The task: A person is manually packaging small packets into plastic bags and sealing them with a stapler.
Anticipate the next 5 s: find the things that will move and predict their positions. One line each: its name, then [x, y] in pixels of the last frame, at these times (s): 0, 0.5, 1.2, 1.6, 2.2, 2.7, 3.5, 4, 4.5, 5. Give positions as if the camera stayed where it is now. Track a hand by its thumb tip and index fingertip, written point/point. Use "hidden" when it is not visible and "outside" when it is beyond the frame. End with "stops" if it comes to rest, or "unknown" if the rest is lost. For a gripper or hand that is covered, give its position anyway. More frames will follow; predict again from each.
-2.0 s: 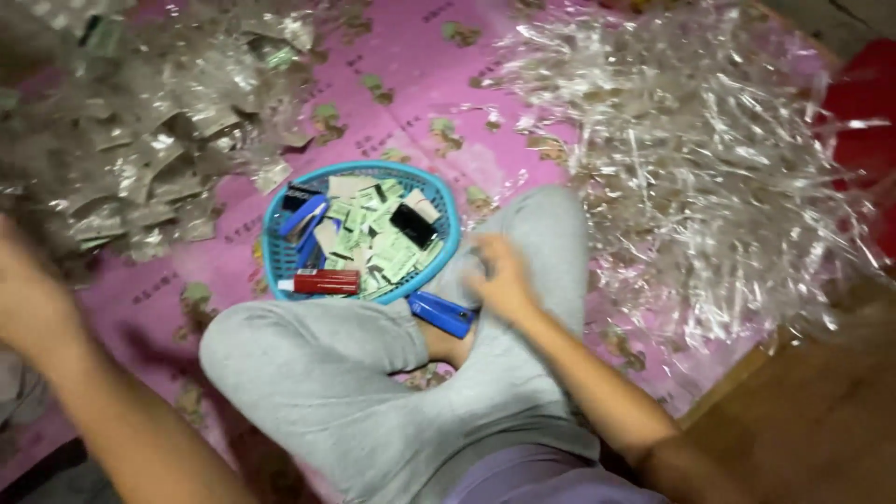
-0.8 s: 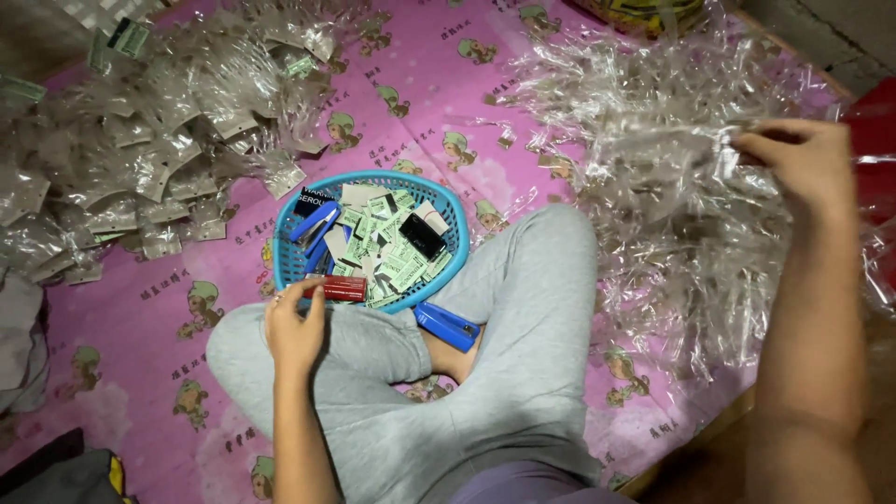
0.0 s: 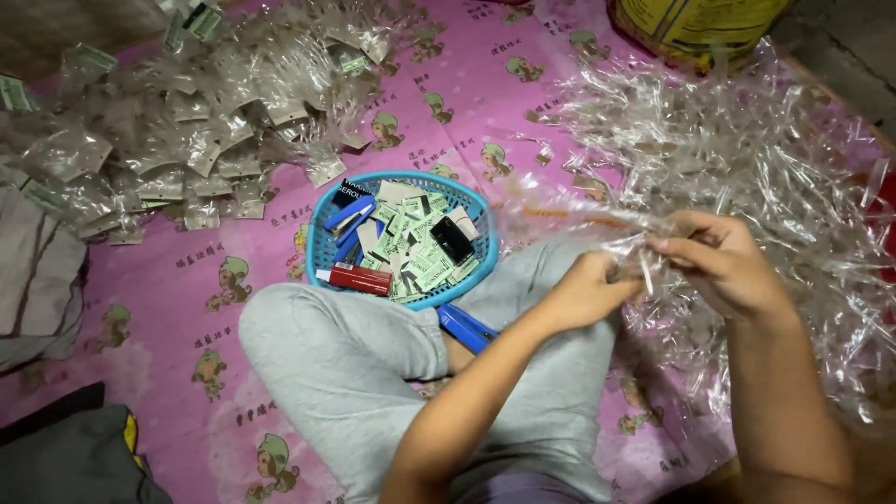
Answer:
bunch of clear plastic packets: [630, 255] [541, 289] [501, 284] [485, 276] [529, 310] [539, 308] [504, 315] [473, 285] [501, 293] [506, 300]
left hand: [644, 286]/[643, 282] [571, 283]/[570, 280] [515, 257]/[531, 281] [508, 260]/[526, 270] [559, 325]/[579, 319] [570, 346]/[557, 361] [512, 291]/[525, 309] [440, 263]/[477, 247] [501, 280]/[518, 285] [510, 286]/[517, 281]
right hand: [659, 249]/[649, 233] [754, 228]/[755, 232] [670, 250]/[674, 243] [714, 296]/[709, 283] [562, 316]/[562, 297] [551, 328]/[518, 272] [658, 158]/[667, 164] [506, 334]/[507, 331] [515, 288]/[527, 253] [528, 313]/[537, 296]

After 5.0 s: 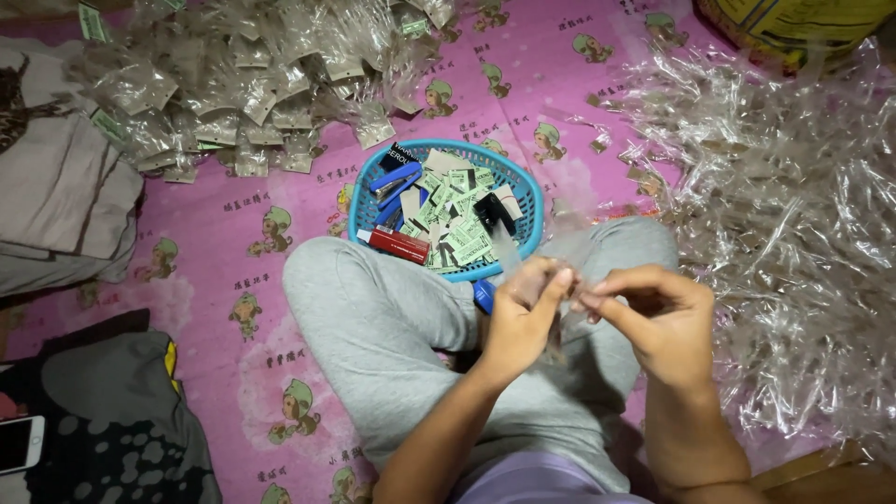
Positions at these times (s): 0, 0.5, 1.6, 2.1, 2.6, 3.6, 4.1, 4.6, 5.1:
bunch of clear plastic packets: [560, 287] [562, 295] [585, 333] [577, 317] [580, 338] [427, 278] [415, 287] [429, 267] [464, 285]
left hand: [565, 273]/[572, 269] [576, 264]/[588, 266] [568, 277]/[588, 289] [592, 289]/[604, 282] [597, 331]/[610, 333] [414, 245]/[412, 232] [382, 246]/[391, 244] [423, 237]/[419, 224] [463, 255]/[457, 239]
right hand: [584, 303]/[596, 287] [572, 324]/[581, 321] [631, 290]/[646, 276] [602, 268]/[617, 261] [585, 314]/[596, 302] [449, 204]/[447, 194] [485, 248]/[481, 247] [486, 233]/[500, 226] [466, 235]/[500, 237]

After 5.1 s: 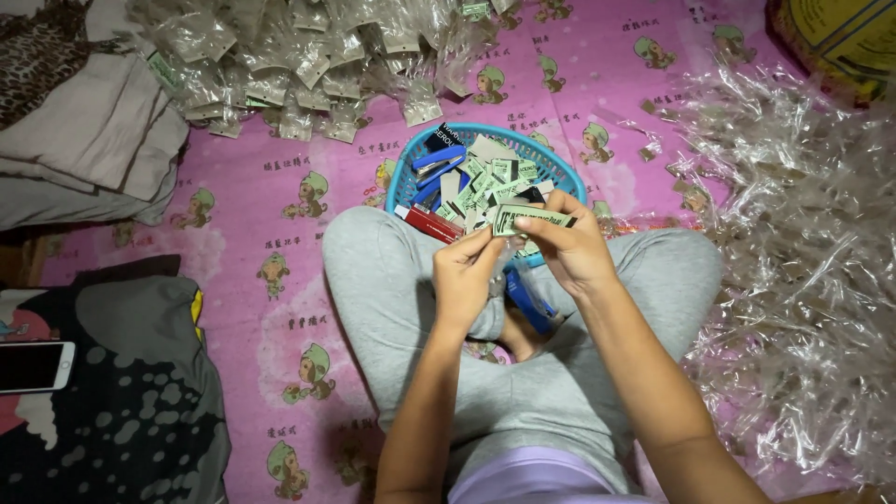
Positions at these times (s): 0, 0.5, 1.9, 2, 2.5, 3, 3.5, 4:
bunch of clear plastic packets: [501, 273] [509, 266] [478, 263] [481, 267] [490, 263] [504, 275] [503, 281] [467, 262]
green paper label: [532, 221] [535, 216] [489, 202] [493, 203] [544, 231] [557, 241] [559, 248] [458, 196]
blue stapler: [526, 301] [526, 301] [517, 287] [516, 288] [673, 232] [596, 226] [593, 226] [530, 314]
left hand: [505, 243]/[501, 226] [514, 232]/[509, 221] [470, 219]/[460, 209] [477, 219]/[467, 209] [522, 244]/[525, 240] [551, 249]/[549, 242] [552, 258]/[553, 255] [447, 223]/[445, 215]
right hand: [516, 222]/[550, 229] [523, 216]/[555, 223] [508, 307]/[527, 289] [510, 309]/[529, 283] [683, 214]/[685, 214] [653, 183]/[594, 205] [645, 188]/[602, 214] [506, 279]/[524, 274]

